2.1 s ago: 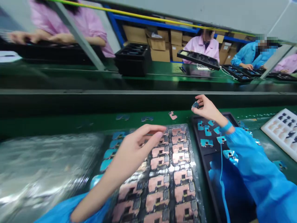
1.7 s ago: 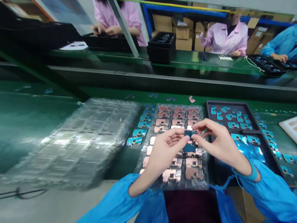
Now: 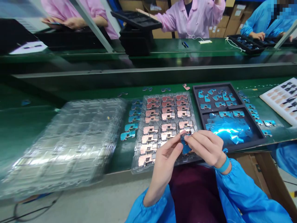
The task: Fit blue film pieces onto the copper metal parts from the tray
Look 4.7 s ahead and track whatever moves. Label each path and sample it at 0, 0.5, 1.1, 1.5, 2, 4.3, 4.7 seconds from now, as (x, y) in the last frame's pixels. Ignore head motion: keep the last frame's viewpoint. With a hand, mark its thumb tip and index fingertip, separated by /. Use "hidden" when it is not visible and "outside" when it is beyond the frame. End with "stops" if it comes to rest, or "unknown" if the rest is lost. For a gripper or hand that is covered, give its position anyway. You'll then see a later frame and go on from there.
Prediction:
copper metal part: (186, 143) (179, 136) (175, 131) (180, 130) (165, 139) (169, 155) (169, 155)
blue film piece: (186, 146) (181, 144) (211, 142) hidden hidden hidden hidden
clear plastic tray: (70, 142) (70, 142) (70, 142) (70, 142) (70, 142) (75, 137) (78, 136)
left hand: (182, 142)/(183, 134) (175, 134)/(176, 130) (172, 128)/(172, 125) (176, 129)/(175, 127) (154, 140)/(156, 135) (63, 154)/(71, 154) (80, 142)/(83, 145)
right hand: (188, 147)/(180, 143) (186, 150)/(183, 152) (211, 143)/(208, 147) (197, 134)/(197, 126) (185, 145)/(182, 143) unknown

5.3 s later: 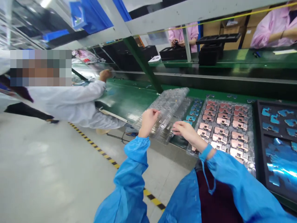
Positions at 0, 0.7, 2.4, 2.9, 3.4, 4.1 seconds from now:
clear plastic tray: (165, 113) (161, 114) (224, 135) (219, 132) (226, 132) (226, 132)
copper metal part: hidden hidden hidden hidden (294, 94) (269, 93)
blue film piece: hidden hidden hidden hidden (294, 94) (269, 93)
left hand: (160, 113)/(160, 114) (162, 123)/(164, 123) (195, 135)/(194, 128) (193, 137)/(193, 127) unknown
right hand: (172, 123)/(174, 123) (170, 117)/(170, 118) (251, 148)/(253, 138) (247, 147)/(249, 137) outside outside

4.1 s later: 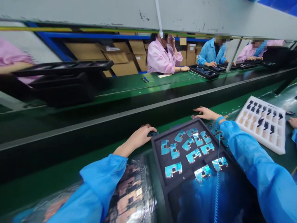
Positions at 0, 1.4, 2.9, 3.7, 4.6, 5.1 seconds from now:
copper metal part: (194, 116) (120, 211) (130, 174) stops
copper metal part: (152, 133) hidden outside hidden hidden hidden
left hand: (155, 137)/(157, 133) outside (93, 213)/(98, 209) outside unknown
right hand: (196, 118)/(195, 113) (121, 205)/(138, 190) (128, 202)/(121, 189) outside outside outside

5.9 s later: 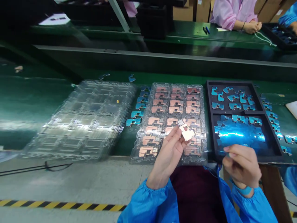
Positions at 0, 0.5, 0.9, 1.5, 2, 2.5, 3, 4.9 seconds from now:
copper metal part: (186, 129) (193, 126) (195, 96) stops
copper metal part: hidden hidden hidden (270, 82) (263, 88) (233, 105) (193, 142) (201, 148)
blue film piece: hidden hidden hidden (270, 82) (263, 88) (233, 105) (193, 142) (203, 154)
left hand: (184, 127)/(185, 129) (193, 124)/(194, 125) (195, 95)/(197, 98) (194, 98)/(195, 101) (188, 97)/(190, 95) (214, 110)/(213, 109) (196, 138)/(204, 148) (198, 145)/(200, 144)
right hand: (224, 151)/(224, 154) (238, 131)/(243, 120) (247, 133)/(251, 121) (277, 100)/(275, 98) (262, 77)/(267, 78) (232, 114)/(238, 81) (196, 141)/(195, 137) (208, 163)/(203, 163)

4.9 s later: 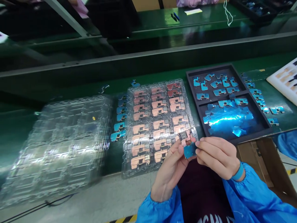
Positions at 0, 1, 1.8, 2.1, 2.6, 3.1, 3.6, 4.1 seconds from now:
copper metal part: (187, 144) (185, 138) (175, 99) (177, 101) stops
copper metal part: (241, 102) (241, 102) (241, 102) (239, 102) (233, 101) (232, 135) (206, 136) (206, 138)
blue film piece: (241, 102) (241, 102) (241, 102) (239, 102) (233, 101) (232, 135) (206, 136) (206, 138)
left hand: (185, 142)/(190, 139) (184, 131)/(187, 136) (179, 98)/(174, 99) (177, 98)/(173, 101) unknown
right hand: (197, 157)/(194, 158) (223, 117)/(224, 107) (247, 108)/(245, 100) (246, 102)/(242, 100) (249, 102)/(248, 99) (235, 131)/(231, 112) (211, 129)/(207, 130) (209, 124)/(205, 131)

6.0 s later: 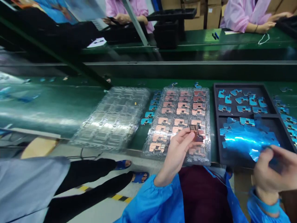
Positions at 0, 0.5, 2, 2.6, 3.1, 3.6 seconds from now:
copper metal part: (197, 132) (196, 115) (202, 111) stops
copper part with blue film: (247, 121) (247, 121) (247, 121) (245, 120) (234, 134) (230, 142)
left hand: (195, 131)/(196, 133) (198, 116)/(198, 117) (200, 108)/(199, 110) (209, 116)/(211, 117) (229, 138)/(228, 133) (228, 145)/(224, 142)
right hand: (260, 150)/(265, 143) (249, 141)/(253, 131) (260, 119)/(257, 115) (248, 121)/(249, 121) (234, 139)/(237, 128) (236, 139)/(232, 144)

